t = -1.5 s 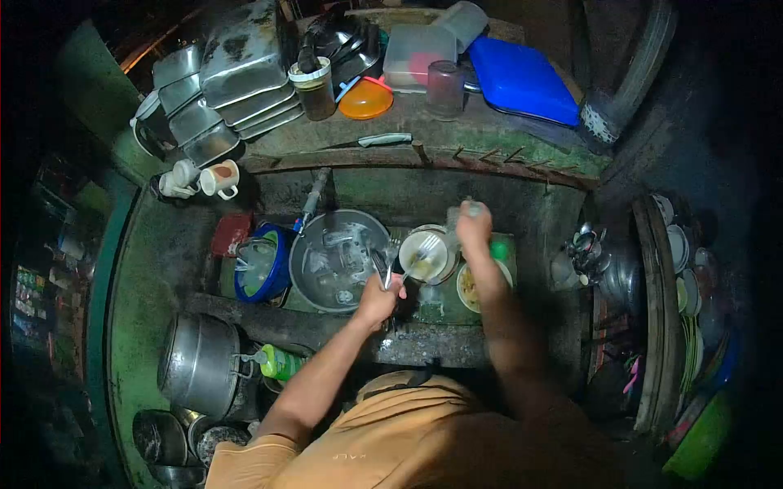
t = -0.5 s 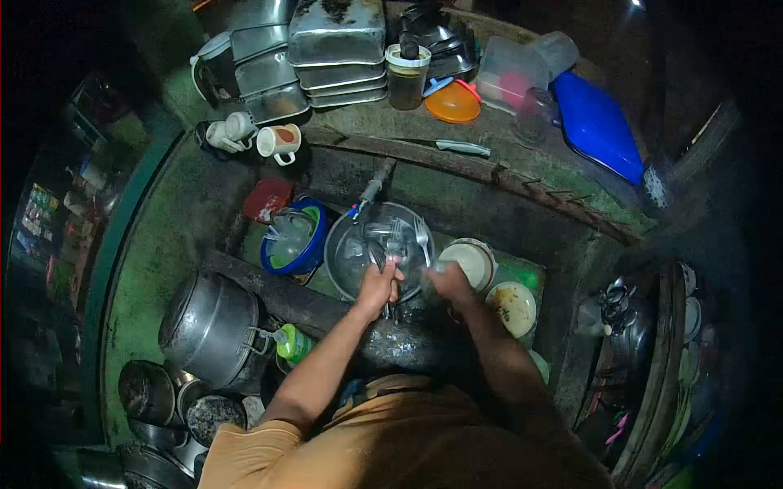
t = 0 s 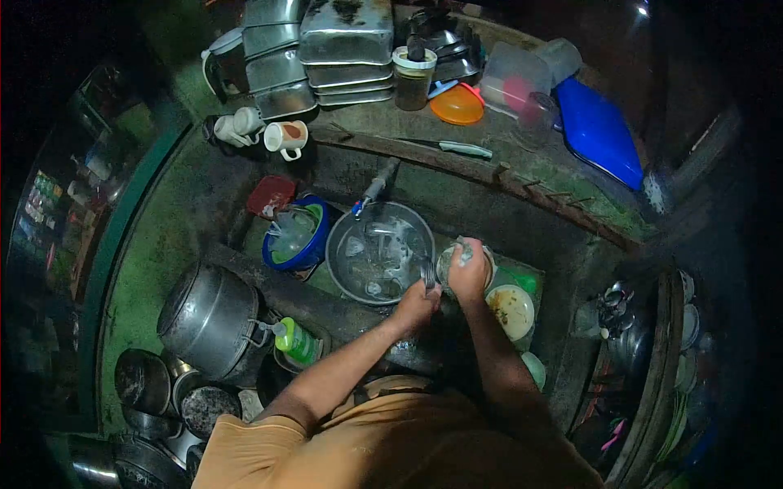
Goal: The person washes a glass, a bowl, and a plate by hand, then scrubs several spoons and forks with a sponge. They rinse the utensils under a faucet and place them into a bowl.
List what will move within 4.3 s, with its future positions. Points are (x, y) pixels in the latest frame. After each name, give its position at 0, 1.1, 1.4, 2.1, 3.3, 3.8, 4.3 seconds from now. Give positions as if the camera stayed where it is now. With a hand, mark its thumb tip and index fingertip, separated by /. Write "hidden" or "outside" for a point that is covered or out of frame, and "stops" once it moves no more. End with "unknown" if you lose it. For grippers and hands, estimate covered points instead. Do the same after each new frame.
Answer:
gray-green scrubbing sponge: (458, 258) (519, 270) (462, 284) (430, 250) (511, 286) (491, 272) (448, 286)
bunch of metal forks and spoons: (428, 278) (441, 290) (435, 277) (393, 251) (480, 299) (464, 291) (427, 276)
metal fork: hidden (468, 284) (453, 264) (420, 224) hidden hidden hidden
left hand: (438, 290)/(437, 298) (458, 295)/(453, 312) (447, 280)/(447, 290) (401, 256)/(407, 256) (470, 310)/(473, 302) (473, 303)/(474, 303) (437, 284)/(438, 291)
right hand: (457, 249)/(465, 240) (528, 244)/(518, 246) (465, 263)/(461, 265) (420, 245)/(426, 239) (526, 264)/(516, 264) (499, 254)/(512, 246) (447, 267)/(446, 269)

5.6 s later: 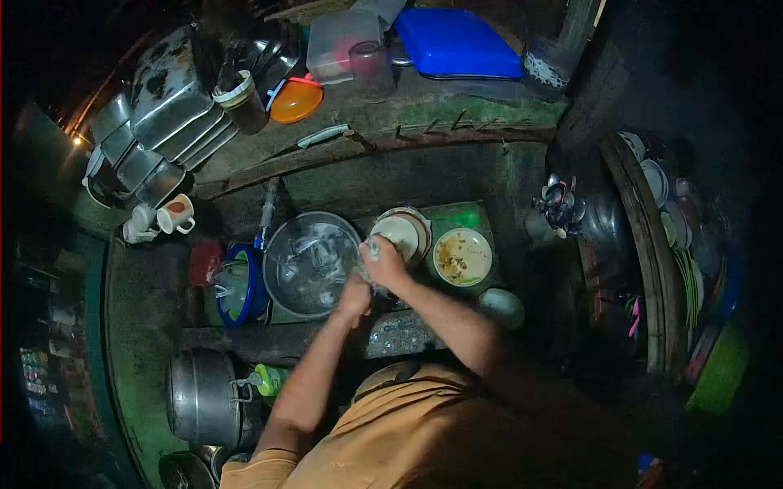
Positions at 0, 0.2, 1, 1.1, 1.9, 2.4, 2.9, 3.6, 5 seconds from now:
gray-green scrubbing sponge: (368, 260) (386, 249) hidden hidden hidden hidden hidden (349, 261) (414, 281)
green plastic rice paddle: (464, 220) (464, 220) (464, 220) (464, 220) (464, 220) (450, 214) (432, 207) (353, 282) (395, 309)
left hand: (366, 279)/(374, 279) (381, 273)/(390, 275) (348, 281)/(353, 277) (331, 289)/(333, 284) (281, 268)/(283, 263) (293, 298)/(292, 292) (362, 256)/(363, 253) (346, 304)/(342, 285) (391, 292)/(412, 308)
right hand: (360, 246)/(367, 245) (374, 246)/(378, 243) (362, 269)/(358, 259) (349, 281)/(347, 269) (389, 288)/(398, 286) (435, 223)/(434, 225) (426, 222)/(428, 225) (341, 247)/(344, 240) (402, 255)/(398, 249)

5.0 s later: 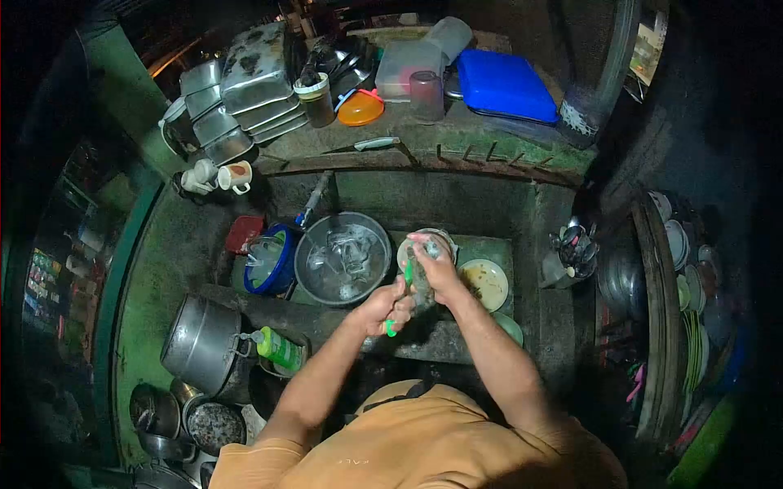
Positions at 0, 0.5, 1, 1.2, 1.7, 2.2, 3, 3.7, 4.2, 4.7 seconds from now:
gray-green scrubbing sponge: (421, 271) (418, 259) (432, 229) (399, 244) (400, 233) (419, 251) (409, 249) (433, 254) (393, 244) (393, 243)
green plastic rice paddle: (400, 297) (405, 307) (393, 267) (379, 268) (391, 275) (402, 298) (401, 288) (402, 275) (403, 251) (405, 261)
left hand: (400, 275)/(414, 297) (417, 287)/(418, 271) (387, 257)/(390, 238) (369, 240)/(386, 243) (380, 243)/(398, 269) (399, 250)/(414, 284) (391, 247)/(411, 272) (395, 255)/(403, 277) (392, 251)/(398, 244) (392, 249)/(398, 240)
right hand: (416, 245)/(414, 241) (411, 247)/(415, 243) (442, 212)/(436, 216) (398, 232)/(405, 223) (401, 239)/(407, 225) (416, 255)/(418, 243) (413, 242)/(417, 235) (442, 234)/(430, 233) (397, 232)/(400, 219) (398, 228)/(403, 227)

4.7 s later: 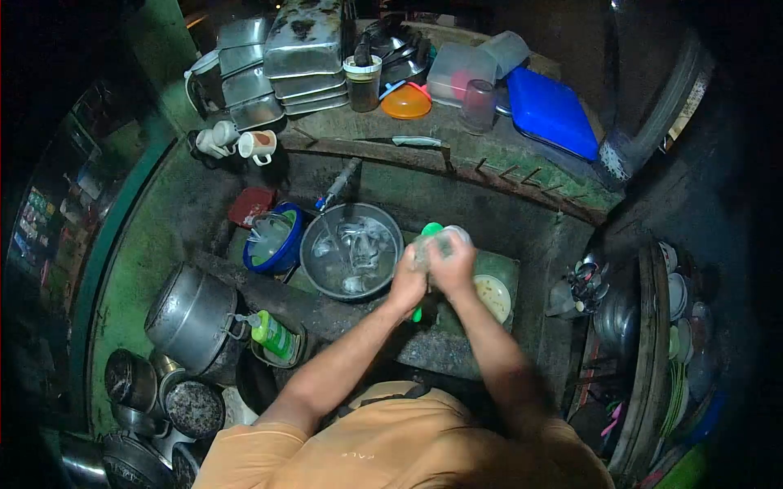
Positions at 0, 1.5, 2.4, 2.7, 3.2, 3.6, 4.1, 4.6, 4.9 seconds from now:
gray-green scrubbing sponge: (428, 251) hidden hidden (442, 333) (424, 322) (399, 302) (442, 257) (524, 281) (501, 271)
green plastic rice paddle: (425, 268) (377, 252) (380, 238) stops
bunch of metal spoons: hidden hidden hidden hidden hidden hidden (410, 259) (457, 289) (463, 290)
left hand: (425, 257)/(431, 248) (264, 239)/(263, 238) (254, 259)/(253, 260) (257, 261)/(256, 261) (251, 260)/(252, 259) (239, 225)/(246, 226) (419, 270)/(417, 268) (467, 304)/(469, 297) (475, 303)/(475, 299)
right hand: (436, 237)/(441, 237) (386, 267)/(384, 269) (406, 300)/(411, 300) (438, 321)/(444, 321) (420, 312)/(427, 309) (397, 296)/(412, 296) (437, 254)/(441, 239) (527, 269)/(529, 268) (498, 263)/(507, 258)

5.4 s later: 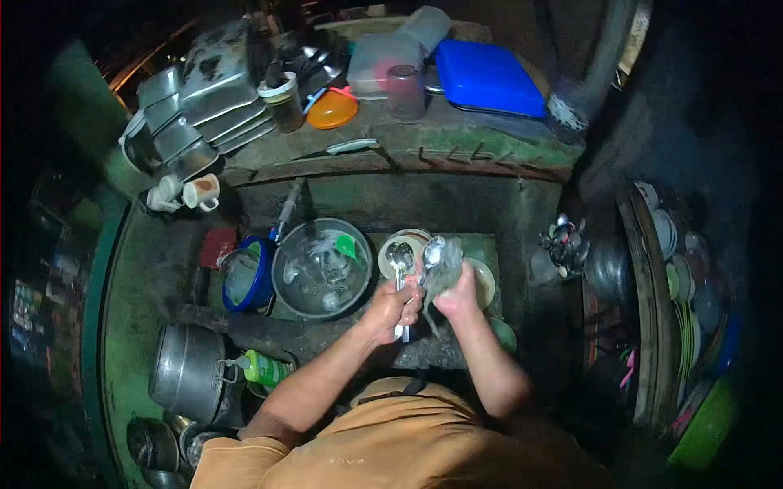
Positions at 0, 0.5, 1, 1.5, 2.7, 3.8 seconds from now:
gray-green scrubbing sponge: (445, 268) (393, 277) (345, 307) (326, 262) (428, 271) (424, 280)
bunch of metal spoons: (400, 276) (369, 277) (283, 264) (319, 271) (393, 290) (371, 300)
metal spoon: (429, 259) (399, 259) (324, 275) hidden hidden hidden
left hand: (416, 291)/(416, 286) (381, 288)/(388, 286) (295, 266)/(300, 268) (327, 279)/(325, 277) (407, 286)/(410, 291) (383, 298)/(383, 305)
right hand: (454, 251)/(436, 248) (390, 267)/(384, 270) (337, 297)/(348, 293) (319, 257)/(326, 245) (428, 269)/(425, 258) (426, 295)/(429, 269)

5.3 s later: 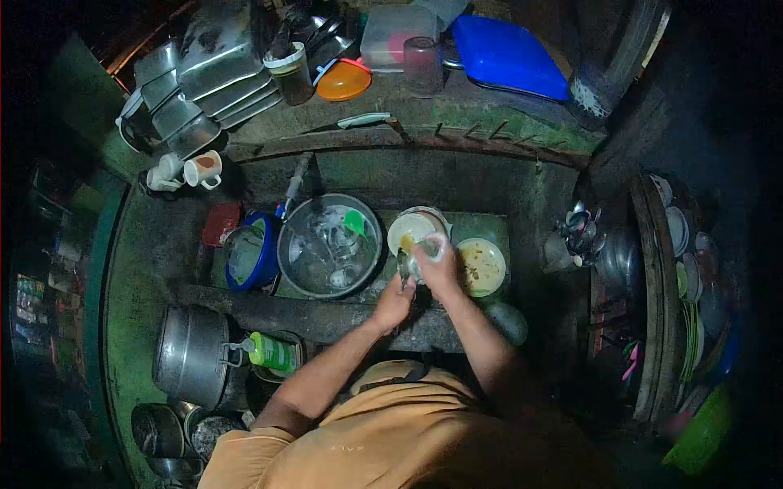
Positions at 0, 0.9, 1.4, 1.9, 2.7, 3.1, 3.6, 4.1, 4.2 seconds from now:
gray-green scrubbing sponge: (425, 254) (434, 254) (480, 232) (485, 248) (400, 240) (367, 241) (425, 219) (431, 255) (420, 282)
bunch of metal spoons: (404, 271) (398, 268) (408, 267) (417, 276) (341, 272) (330, 275) (351, 275) (396, 271) (401, 267)
metal spoon: hidden hidden (446, 253) (451, 261) (373, 261) (381, 254) (391, 244) (430, 240) (437, 239)
left hand: (412, 283)/(413, 276) (414, 274)/(413, 276) (424, 280)/(432, 269) (434, 292)/(442, 287) (348, 282)/(355, 271) (347, 274)/(349, 281) (366, 272)/(366, 286) (408, 284)/(408, 274) (408, 282)/(410, 276)
right hand: (417, 247)/(426, 239) (437, 235)/(429, 231) (487, 209)/(483, 215) (491, 230)/(489, 221) (405, 205)/(399, 211) (360, 233)/(366, 229) (433, 198)/(433, 198) (445, 228)/(437, 231) (422, 253)/(416, 255)

